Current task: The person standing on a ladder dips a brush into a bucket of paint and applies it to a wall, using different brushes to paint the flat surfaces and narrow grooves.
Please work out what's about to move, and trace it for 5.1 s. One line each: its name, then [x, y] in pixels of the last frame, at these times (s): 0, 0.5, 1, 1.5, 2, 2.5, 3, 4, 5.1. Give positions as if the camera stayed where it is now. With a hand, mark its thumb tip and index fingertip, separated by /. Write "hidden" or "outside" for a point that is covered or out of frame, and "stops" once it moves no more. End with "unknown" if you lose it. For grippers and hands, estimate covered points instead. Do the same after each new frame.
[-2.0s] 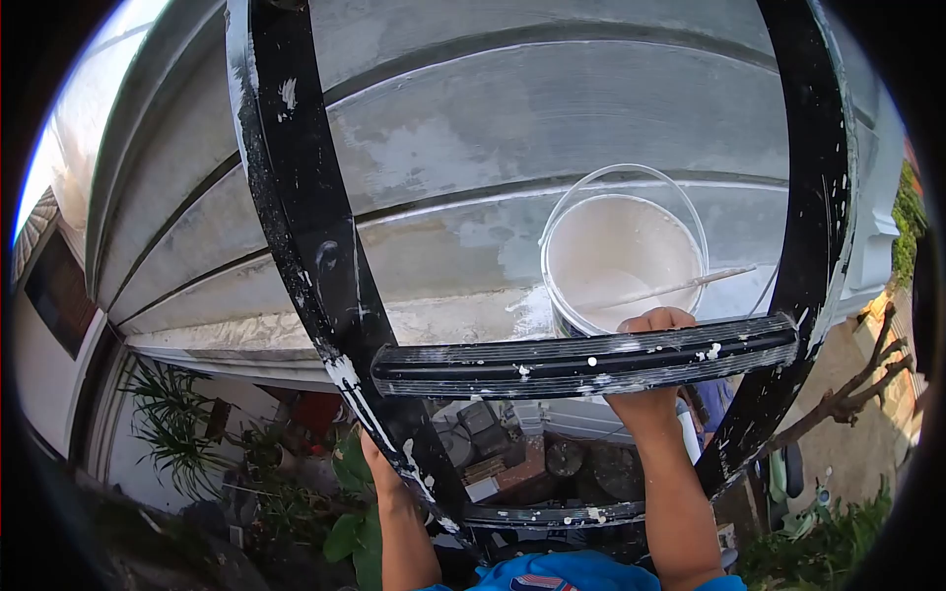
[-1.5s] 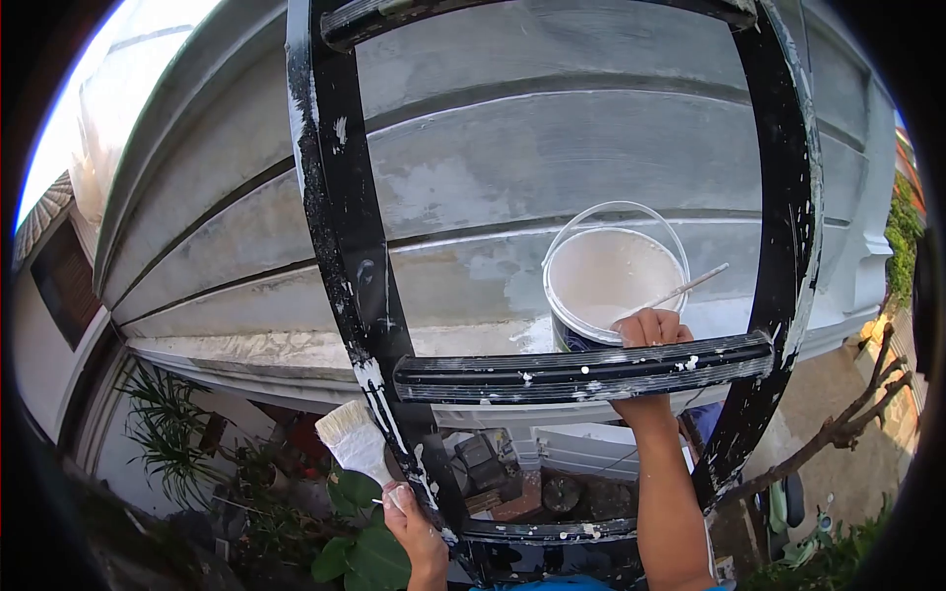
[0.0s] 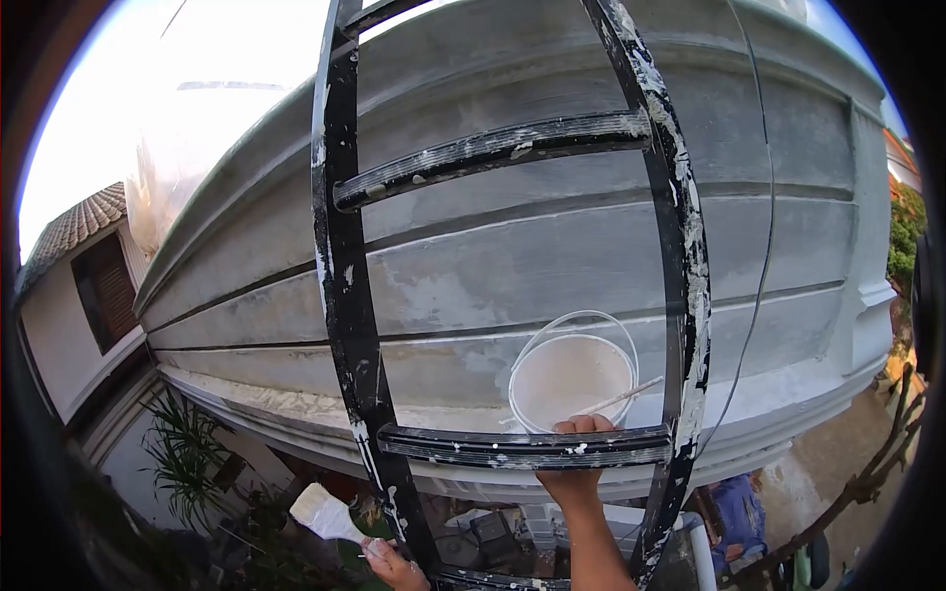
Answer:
white plastic paint bucket: [572, 386] [575, 389] [564, 390] [559, 394] [566, 399] [553, 408] [558, 405] [593, 392] [603, 392]
wide paintbrush: [334, 522] [332, 516] [346, 512] [359, 506] [367, 504] [366, 505] [365, 501] [524, 377] [596, 382]
left hand: [397, 556]/[388, 543] [392, 542]/[390, 540] [383, 537]/[385, 535] [388, 535]/[393, 532] [393, 538]/[397, 532] [393, 539]/[398, 533] [386, 531]/[395, 527] [475, 403]/[479, 382] [569, 376]/[566, 373]
right hand: [542, 440]/[558, 436] [557, 444]/[563, 436] [545, 438]/[559, 435] [556, 436]/[572, 415] [572, 445]/[591, 423] [557, 435]/[569, 423] [556, 437]/[573, 409] [568, 440]/[585, 427] [572, 451]/[582, 435]

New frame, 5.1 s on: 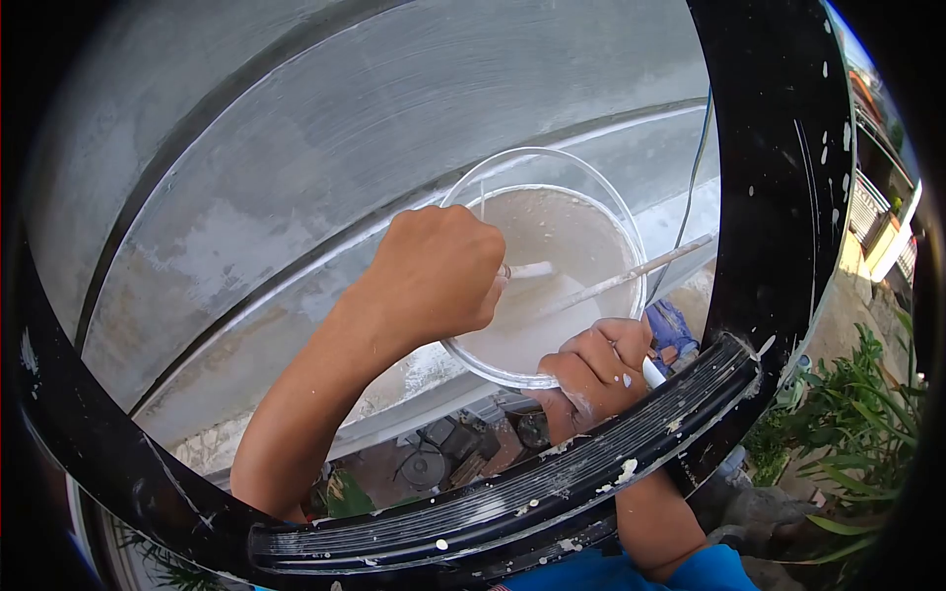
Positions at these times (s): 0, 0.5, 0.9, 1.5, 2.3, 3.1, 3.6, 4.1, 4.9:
white plastic paint bucket: [542, 287] [543, 286] [540, 285] [534, 295] [521, 294] stops
wide paintbrush: [520, 272] [555, 254] [535, 240] [320, 281] [196, 364] [199, 362] [194, 369] [193, 371] [210, 358]
left hand: [470, 279]/[463, 276] [500, 235]/[507, 263] [445, 238]/[463, 266] [300, 365]/[284, 346] [190, 419]/[181, 400] [191, 406]/[185, 386] [193, 420]/[184, 413] [190, 412]/[181, 385] [208, 404]/[199, 389]
right hand: [535, 400]/[545, 374] [532, 392]/[548, 374] [530, 397]/[549, 374] [528, 398]/[552, 371] [532, 388]/[547, 365] [520, 382]/[548, 357] [520, 376]/[547, 350] [527, 373]/[551, 348] [529, 372]/[554, 351]

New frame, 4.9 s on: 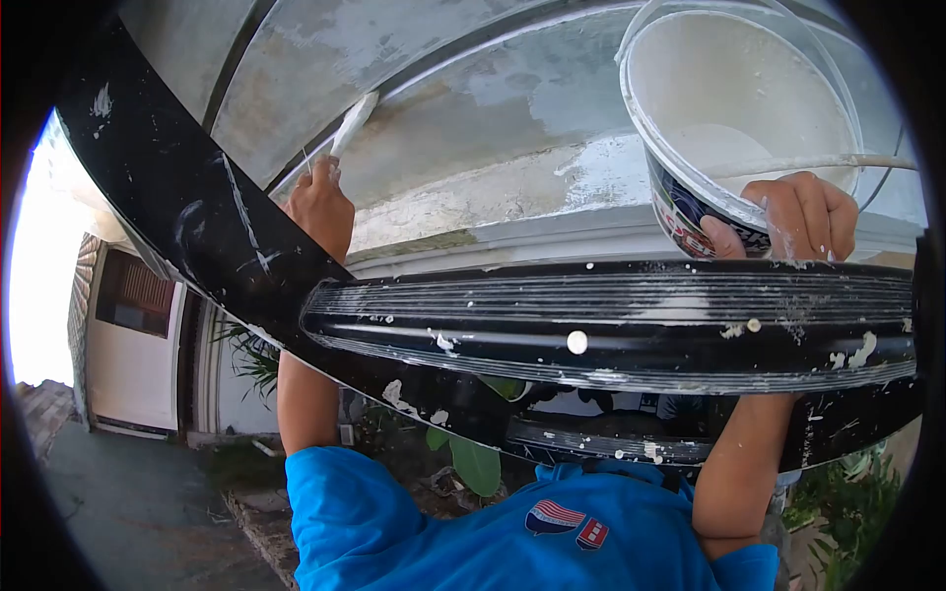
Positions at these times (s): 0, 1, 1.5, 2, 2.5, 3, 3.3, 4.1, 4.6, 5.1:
white plastic paint bucket: [735, 133] [737, 127] [737, 120] [734, 116] [742, 119] [737, 114] [741, 119] [745, 117] [735, 114] [744, 117]
wide paintbrush: [347, 130] [394, 110] [464, 110] [547, 118] [518, 102] [491, 89] [471, 109] [432, 152] [498, 137] [386, 178]
left hand: [333, 175]/[327, 161] [382, 173]/[369, 150] [303, 226]/[302, 224] [510, 176]/[504, 164] [340, 216]/[333, 213] [484, 155]/[478, 149] [339, 218]/[333, 215] [424, 198]/[420, 192] [498, 201]/[489, 184] [404, 221]/[404, 217]

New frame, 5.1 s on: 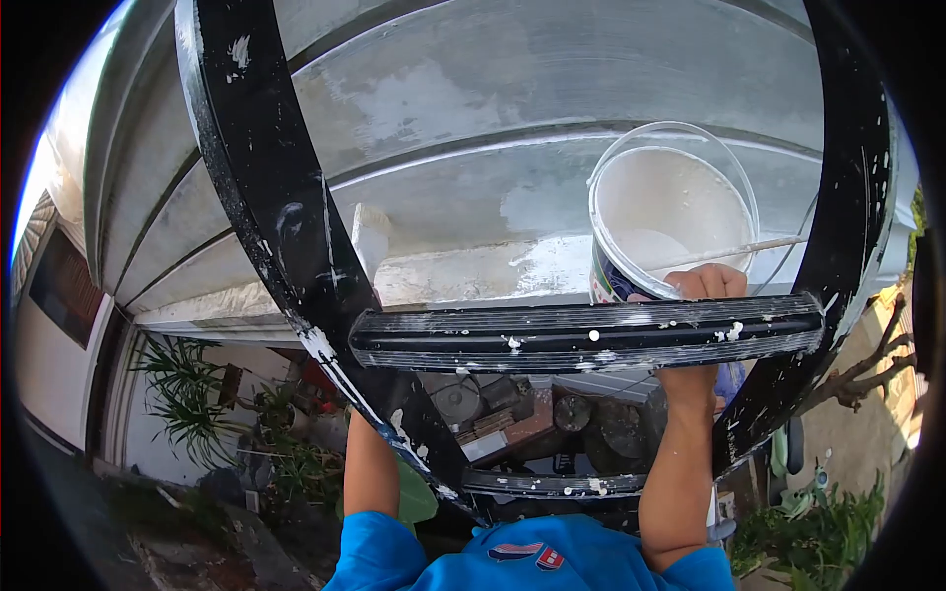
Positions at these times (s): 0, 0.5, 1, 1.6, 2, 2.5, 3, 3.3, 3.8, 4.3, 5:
white plastic paint bucket: [670, 228] [691, 227] [697, 233] [701, 235] [701, 233] [705, 228] [688, 231] [693, 232] stops
wide paintbrush: [367, 244] [480, 191] [686, 196] [698, 216] [693, 181] [674, 167] [495, 194] [537, 169] [692, 222] [682, 214] [707, 187]
left hand: [376, 286]/[375, 283] [449, 253]/[445, 230] [616, 182]/[659, 173] [641, 204]/[653, 207] [644, 178]/[637, 176] [628, 163]/[611, 174] [439, 229]/[436, 207] [471, 207]/[476, 172] [647, 199]/[663, 199] [647, 206]/[641, 197] [674, 160]/[664, 184]
right hand: [633, 297]/[671, 288] [651, 290]/[682, 282] [657, 305]/[690, 300] [662, 317]/[681, 303] [662, 314]/[684, 306] [657, 305]/[688, 302] [658, 308]/[682, 299] [658, 313]/[681, 308] [664, 313]/[685, 316] [660, 316]/[680, 310] [658, 313]/[681, 309]

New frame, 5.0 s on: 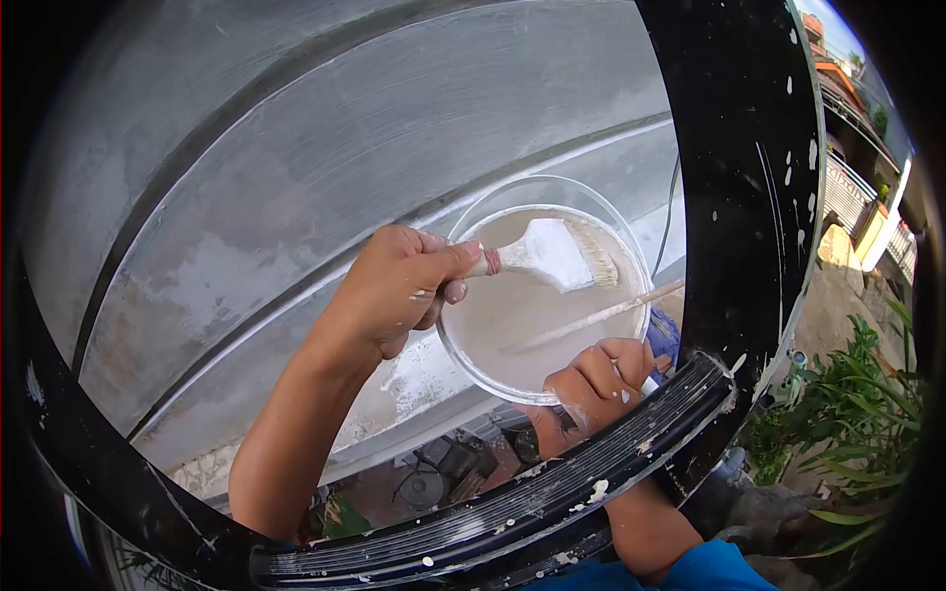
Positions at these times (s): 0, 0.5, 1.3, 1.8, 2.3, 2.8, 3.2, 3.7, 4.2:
white plastic paint bucket: [542, 304] [531, 308] [520, 312] [519, 313] [520, 309] [530, 308] stops
wide paintbrush: [535, 256] [318, 354] [308, 388] [354, 396] [264, 423] [300, 404] [309, 414] [310, 413] [383, 396]
left hand: [481, 246]/[481, 276] [256, 383]/[268, 388] [286, 373]/[277, 372] [312, 371]/[315, 377] [244, 399]/[239, 406] [272, 395]/[269, 397] [320, 436]/[314, 423] [310, 434]/[303, 425] [400, 416]/[391, 404]
right hand: [533, 414]/[557, 398] [535, 402]/[552, 396] [538, 400]/[559, 388] [534, 398]/[560, 392] [537, 395]/[560, 389] [540, 398]/[559, 389] [538, 397]/[560, 390] [534, 397]/[559, 388] [545, 381]/[571, 378]

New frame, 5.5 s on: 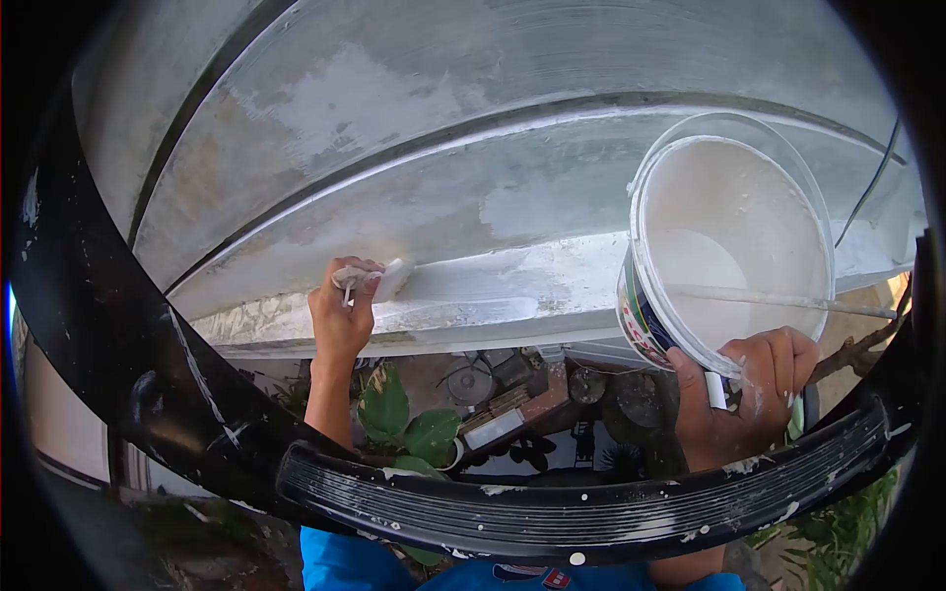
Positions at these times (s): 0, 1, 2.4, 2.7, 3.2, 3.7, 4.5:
white plastic paint bucket: [727, 256] [727, 258] [736, 256] [759, 260] [749, 255] [737, 263] [722, 256]
wide paintbrush: [377, 278] [568, 265] [321, 290] [540, 260] [385, 283] [460, 265] [517, 255]
left hand: [372, 272]/[370, 269] [573, 286]/[574, 271] [298, 272]/[296, 277] [493, 234]/[486, 232] [357, 261]/[349, 261] [437, 249]/[427, 249] [512, 281]/[506, 262]
right hand: [685, 356]/[727, 365] [689, 355]/[718, 358] [689, 361]/[715, 364] [700, 375]/[732, 376] [676, 368]/[719, 368] [683, 363]/[722, 364] [686, 351]/[717, 359]

